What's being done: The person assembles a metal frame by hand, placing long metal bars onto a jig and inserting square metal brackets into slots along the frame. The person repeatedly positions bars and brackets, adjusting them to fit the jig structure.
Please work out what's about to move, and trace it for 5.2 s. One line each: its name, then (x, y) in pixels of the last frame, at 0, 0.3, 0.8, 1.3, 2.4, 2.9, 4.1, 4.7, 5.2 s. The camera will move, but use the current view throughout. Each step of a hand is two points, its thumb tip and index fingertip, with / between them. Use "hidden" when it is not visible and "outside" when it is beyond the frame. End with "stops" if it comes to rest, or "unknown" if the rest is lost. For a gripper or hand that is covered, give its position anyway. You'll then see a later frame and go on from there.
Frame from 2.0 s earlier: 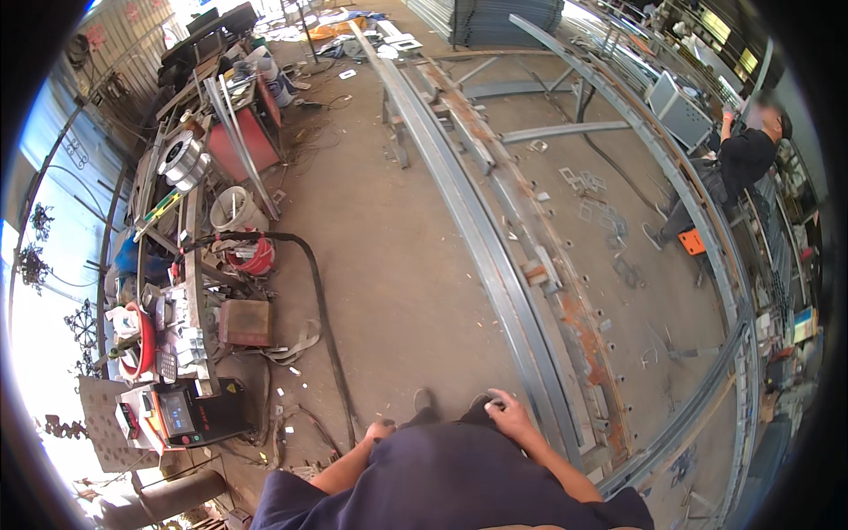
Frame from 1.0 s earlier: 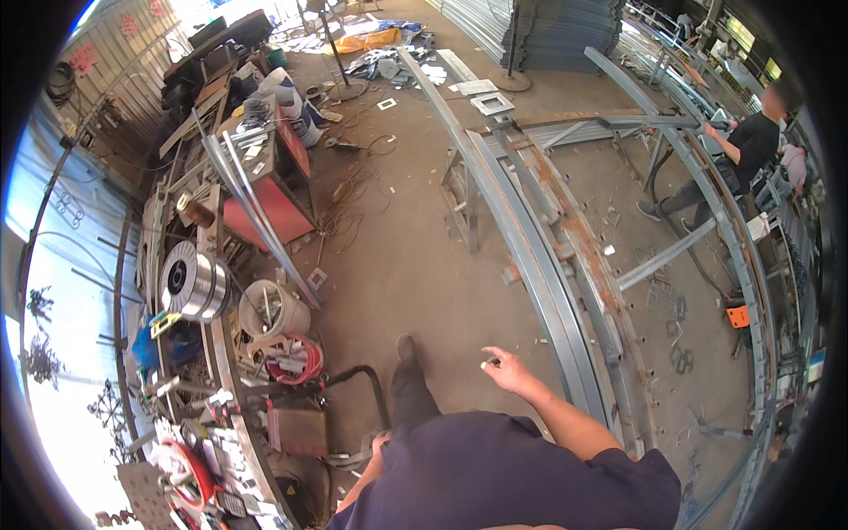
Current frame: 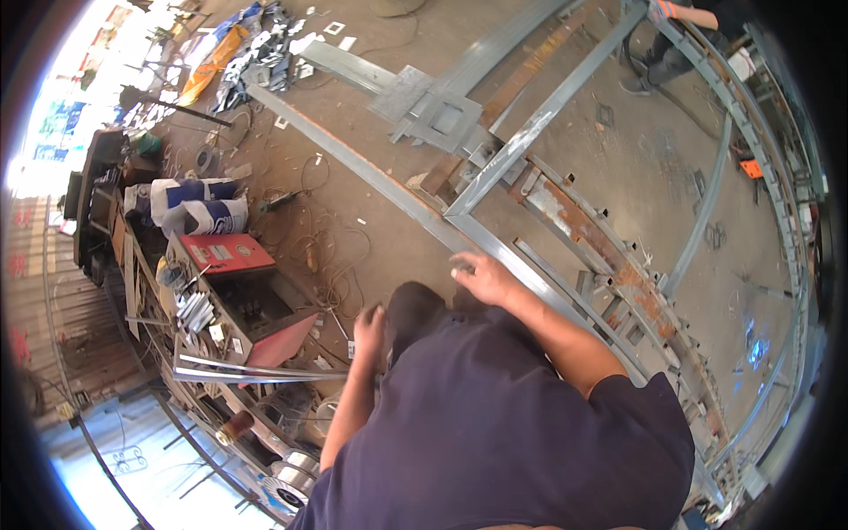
stack of square metal brackets: (444, 119) (444, 119) (444, 119) (444, 119) (450, 124) (464, 159) (434, 142) (447, 129) (447, 126)
left hand: (381, 308)/(380, 306) (414, 166)/(402, 159) (454, 188)/(449, 191) (462, 229)/(467, 223) (425, 135)/(427, 140) (437, 151)/(453, 158) (420, 142)/(423, 138) (437, 128)/(428, 129) (433, 122)/(417, 116)
right hand: (455, 275)/(455, 262) (494, 237)/(499, 230) (480, 242)/(494, 234) (478, 239)/(481, 236) (451, 136)/(486, 142) (487, 173)/(494, 172) (576, 292)/(596, 289) (580, 299)/(601, 298) (572, 296)/(597, 297)

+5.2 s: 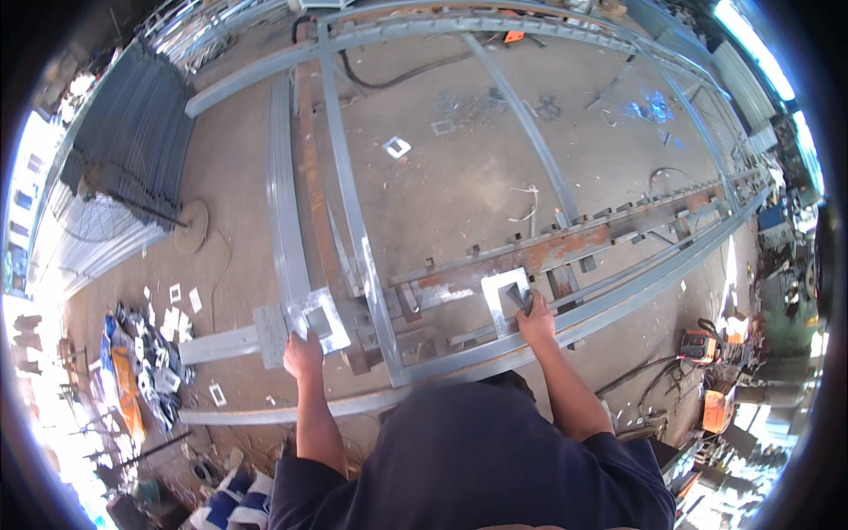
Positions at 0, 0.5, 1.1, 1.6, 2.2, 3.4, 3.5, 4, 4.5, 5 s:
stack of square metal brackets: (319, 322) (300, 322) (332, 322) (332, 322) (332, 322) hidden hidden hidden hidden hidden
square metal bracket: (509, 301) (505, 300) (627, 265) (688, 292) (697, 234) (713, 208) (720, 205) (744, 197) (734, 194) (735, 198)
square metal bracket: hidden hidden (575, 270) (661, 302) (656, 250) (700, 226) (707, 223) (718, 207) stops
left hand: (310, 333)/(297, 339) (286, 327)/(289, 329) (595, 290)/(592, 284) (675, 282)/(670, 289) (665, 239)/(662, 242) (710, 216)/(707, 219) (716, 211)/(713, 215) (737, 200)/(731, 199) (732, 204)/(727, 207) (721, 197)/(714, 200)
right hand: (519, 311)/(533, 288) (519, 311)/(531, 290) (630, 292)/(627, 270) (680, 301)/(680, 295) (697, 240)/(694, 238) (710, 218)/(713, 209) (716, 212)/(717, 207) (745, 200)/(741, 199) (733, 196)/(733, 191) (735, 202)/(736, 196)

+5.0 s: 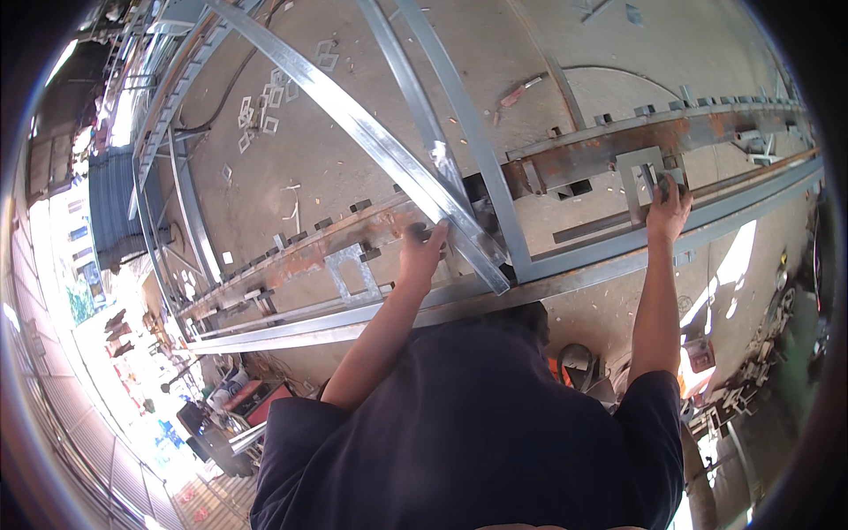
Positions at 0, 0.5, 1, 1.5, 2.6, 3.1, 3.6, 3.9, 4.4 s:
long galvanized square bar: (360, 135) (360, 135) (327, 104) (327, 154) (257, 289) (259, 292) (274, 288) (282, 277) (277, 273)
left hand: (443, 224)/(430, 225) (451, 221)/(452, 220) (376, 151)/(390, 149) (345, 176)/(357, 180) (272, 275)/(277, 273) (254, 277)/(255, 278) (264, 289)/(263, 294) (307, 276)/(303, 260) (308, 272)/(302, 260)
right hand: (657, 188)/(668, 173) (465, 252)/(475, 218) (478, 285)/(492, 252) (479, 304)/(495, 276) (520, 265)/(505, 240) (455, 244)/(431, 220) (434, 240)/(412, 215) (428, 241)/(410, 218) (427, 234)/(411, 208)

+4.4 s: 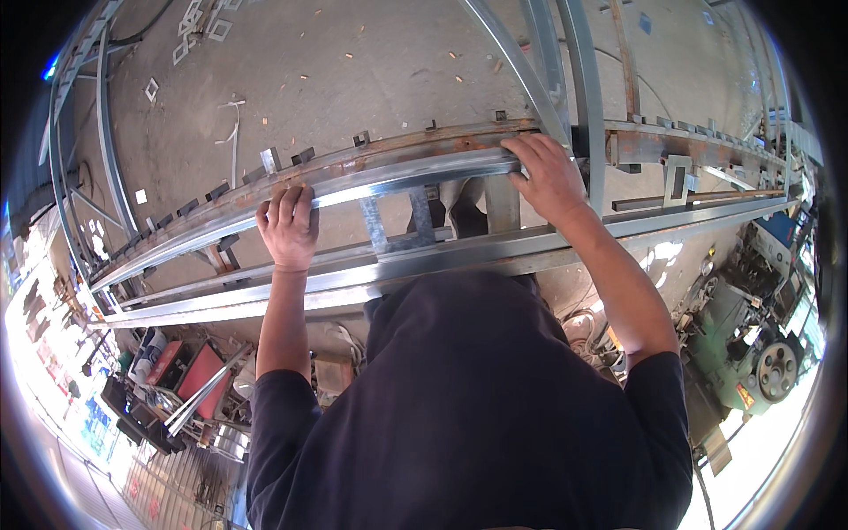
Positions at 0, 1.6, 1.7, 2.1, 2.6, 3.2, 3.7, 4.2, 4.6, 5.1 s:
long galvanized square bar: (285, 207) (300, 194) (300, 194) (299, 195) (293, 200) (436, 190) stops
long galvanized square bar: (490, 26) (523, 17) (523, 21) (533, 42) (509, 19) (464, 14) (640, 218) (673, 227) (697, 200) (701, 180)
left hand: (309, 206)/(308, 187) (314, 201)/(311, 176) (313, 201)/(310, 177) (315, 192)/(312, 172) (318, 188)/(317, 172) (517, 76)/(539, 87) (530, 34)/(537, 41) (647, 177)/(641, 181) (692, 187)/(688, 170) (507, 164)/(526, 147)
right hand: (514, 175)/(507, 142) (582, 161)/(598, 138) (582, 164)/(597, 140) (578, 167)/(592, 143) (568, 173)/(586, 148) (588, 313)/(603, 296) (688, 322)/(699, 317) (722, 285)/(718, 276) (742, 242)/(739, 231) (764, 203)/(760, 197)

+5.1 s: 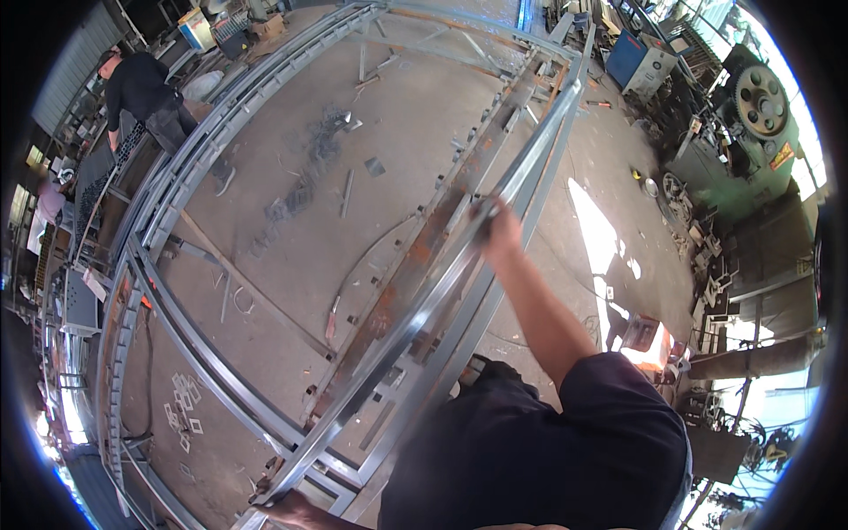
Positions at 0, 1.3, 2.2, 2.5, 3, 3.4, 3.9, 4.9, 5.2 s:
long galvanized square bar: (413, 325) (449, 249) (397, 319) (388, 311) (384, 307) (395, 299) (398, 307) (367, 305) (367, 305)
left hand: (252, 499)/(256, 486) (329, 396)/(325, 386) (344, 372)/(363, 368) (337, 366)/(365, 370) (341, 387)/(323, 378) (343, 391)/(329, 382) (347, 395)/(330, 386) (489, 466)/(488, 465) (485, 494)/(483, 491)
right hand: (494, 199)/(485, 205) (494, 144)/(506, 140) (432, 270)/(410, 267) (427, 262)/(407, 260) (423, 263)/(404, 258) (423, 269)/(405, 262) (426, 274)/(409, 265) (436, 419)/(426, 420) (421, 478)/(414, 475)

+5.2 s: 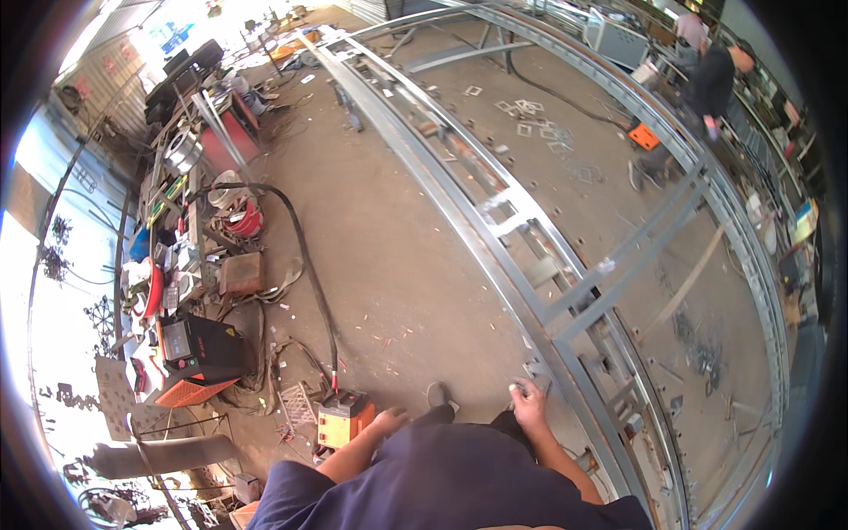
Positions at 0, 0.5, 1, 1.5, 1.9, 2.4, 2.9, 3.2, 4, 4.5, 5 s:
long galvanized square bar: (466, 136) (466, 136) (466, 136) (390, 75) (397, 80) (389, 72) (333, 38) (333, 38) hidden hidden hidden
left hand: (408, 417)/(403, 411) (358, 377)/(358, 380) (316, 293)/(318, 299) (269, 206)/(272, 210) (265, 172)/(267, 178) (272, 145)/(272, 153) (259, 108)/(261, 112) (257, 110)/(256, 116) (259, 80)/(259, 84) (272, 59)/(271, 64) (294, 54)/(294, 57)
right hand: (509, 390)/(510, 382) (419, 313)/(420, 304) (375, 159)/(381, 155) (382, 93)/(395, 89) (393, 81)/(403, 78) (389, 78)/(400, 73) (330, 48)/(336, 49) (320, 48)/(320, 50) (305, 38)/(309, 39) (311, 44)/(314, 47) (309, 59)/(312, 62)

